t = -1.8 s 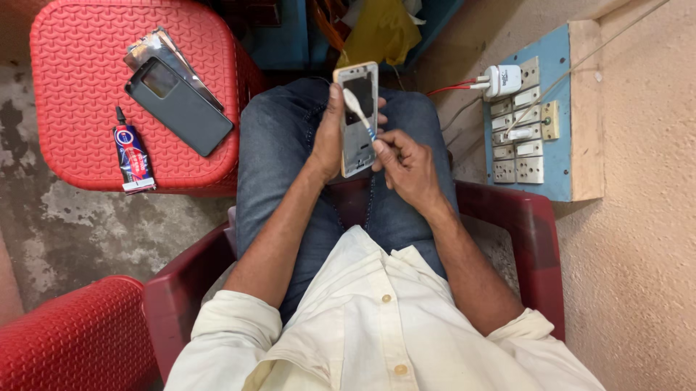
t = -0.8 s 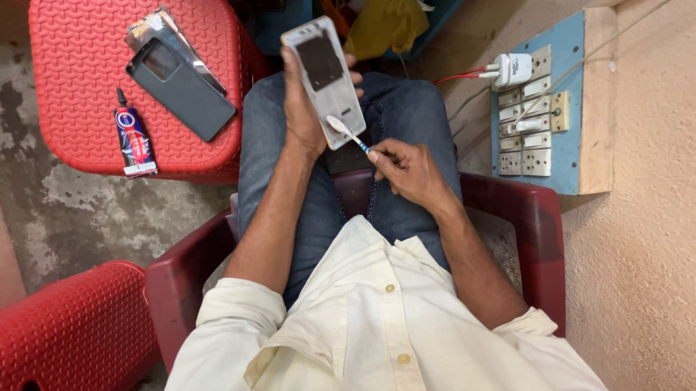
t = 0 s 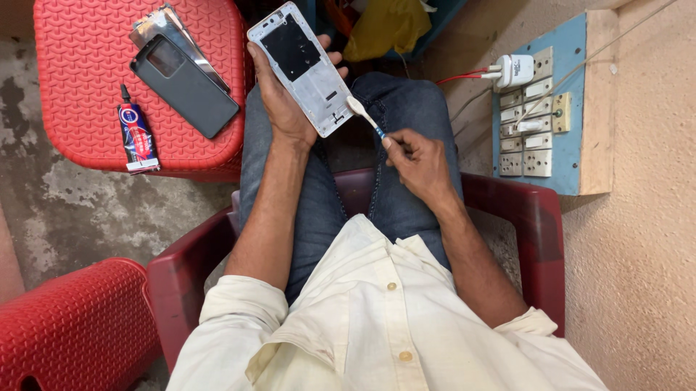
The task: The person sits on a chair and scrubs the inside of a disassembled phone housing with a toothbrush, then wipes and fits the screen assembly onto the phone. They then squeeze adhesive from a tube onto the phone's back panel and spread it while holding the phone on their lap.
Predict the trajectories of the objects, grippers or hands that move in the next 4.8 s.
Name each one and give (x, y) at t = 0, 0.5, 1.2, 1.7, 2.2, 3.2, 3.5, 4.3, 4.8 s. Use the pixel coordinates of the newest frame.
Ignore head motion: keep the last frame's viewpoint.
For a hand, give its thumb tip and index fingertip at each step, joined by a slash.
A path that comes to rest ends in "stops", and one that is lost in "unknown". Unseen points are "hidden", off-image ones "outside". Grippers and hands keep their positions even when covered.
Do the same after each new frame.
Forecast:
white open phone housing: (302, 70) (342, 88) (352, 95) (350, 94) (351, 95) (361, 105) (336, 87) (290, 67) (298, 69)
white and blue toothbrush: (373, 124) (373, 116) (380, 103) (377, 113) (387, 102) (403, 96) (379, 112) (360, 140) (357, 140)
left hand: (246, 55)/(304, 27) (298, 57)/(358, 51) (313, 62)/(367, 60) (310, 61)/(368, 59) (315, 61)/(368, 61) (336, 69)/(381, 73) (294, 56)/(350, 49) (231, 57)/(282, 25) (242, 55)/(296, 28)
right hand: (387, 141)/(385, 144) (384, 135)/(380, 135) (389, 124)/(386, 121) (387, 129)/(386, 128) (393, 125)/(391, 126) (405, 118)/(402, 125) (388, 132)/(388, 139) (374, 152)/(374, 154) (370, 150)/(369, 151)

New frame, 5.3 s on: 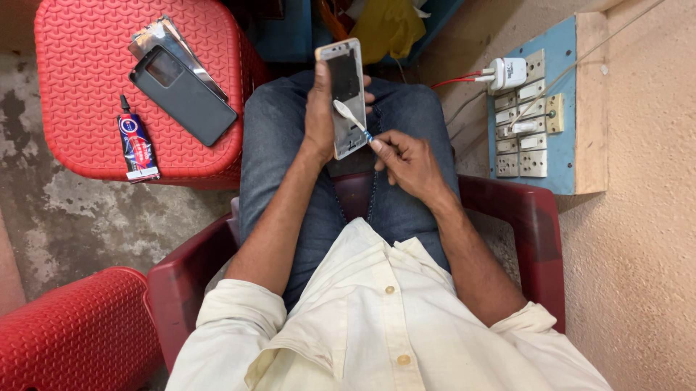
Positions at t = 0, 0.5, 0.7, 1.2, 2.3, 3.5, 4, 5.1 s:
white open phone housing: (344, 98) (341, 98) (353, 105) (357, 107) (314, 85) (303, 80) (311, 83) (330, 91)
white and blue toothbrush: (361, 127) (359, 134) (377, 109) (373, 114) (362, 125) stops
left hand: (315, 64)/(359, 62) (311, 63)/(354, 62) (328, 68)/(368, 73) (335, 71)/(371, 82) (266, 58)/(324, 46) (250, 62)/(308, 41) (261, 61)/(323, 47) (291, 62)/(344, 55)
right hand: (375, 145)/(371, 147) (373, 148)/(372, 153) (387, 131)/(380, 136) (383, 134)/(377, 139) (374, 142)/(374, 146) stops

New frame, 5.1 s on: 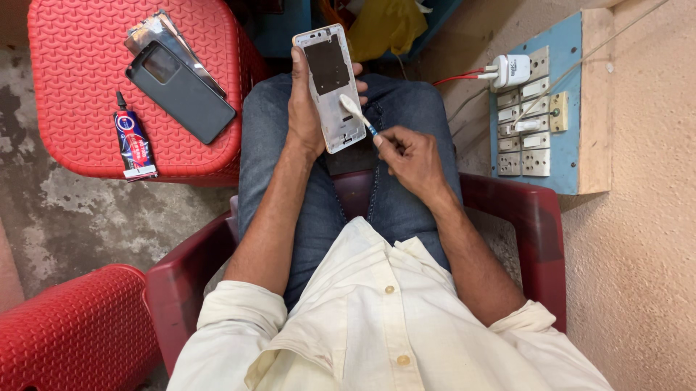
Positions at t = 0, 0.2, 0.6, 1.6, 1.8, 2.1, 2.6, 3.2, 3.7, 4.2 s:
white open phone housing: (331, 88) (330, 88) (323, 85) (356, 105) (356, 106) (358, 108) (338, 94) (344, 97) (351, 104) (341, 96)
white and blue toothbrush: (364, 121) (366, 118) (364, 127) (376, 111) (376, 111) (373, 114) (358, 134) (360, 127) (364, 123) (357, 134)
left hand: (291, 58)/(344, 50) (289, 56)/(345, 51) (277, 55)/(336, 45) (337, 68)/(372, 76) (339, 68)/(373, 79) (344, 70)/(373, 79) (308, 57)/(354, 57) (315, 58)/(360, 59) (333, 64)/(367, 77) (312, 57)/(356, 59)

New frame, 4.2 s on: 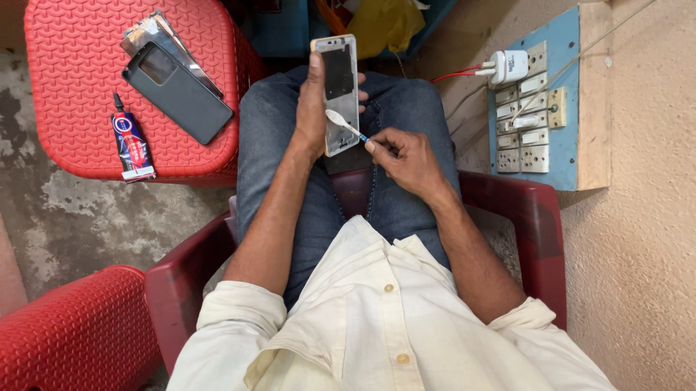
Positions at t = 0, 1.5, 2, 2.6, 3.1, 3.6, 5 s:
white open phone housing: (338, 95) (315, 81) (328, 87) stops
white and blue toothbrush: (356, 133) (360, 124) (363, 121) stops
left hand: (309, 56)/(353, 57) (272, 56)/(329, 45) (290, 55)/(342, 48) (297, 54)/(345, 48) stops

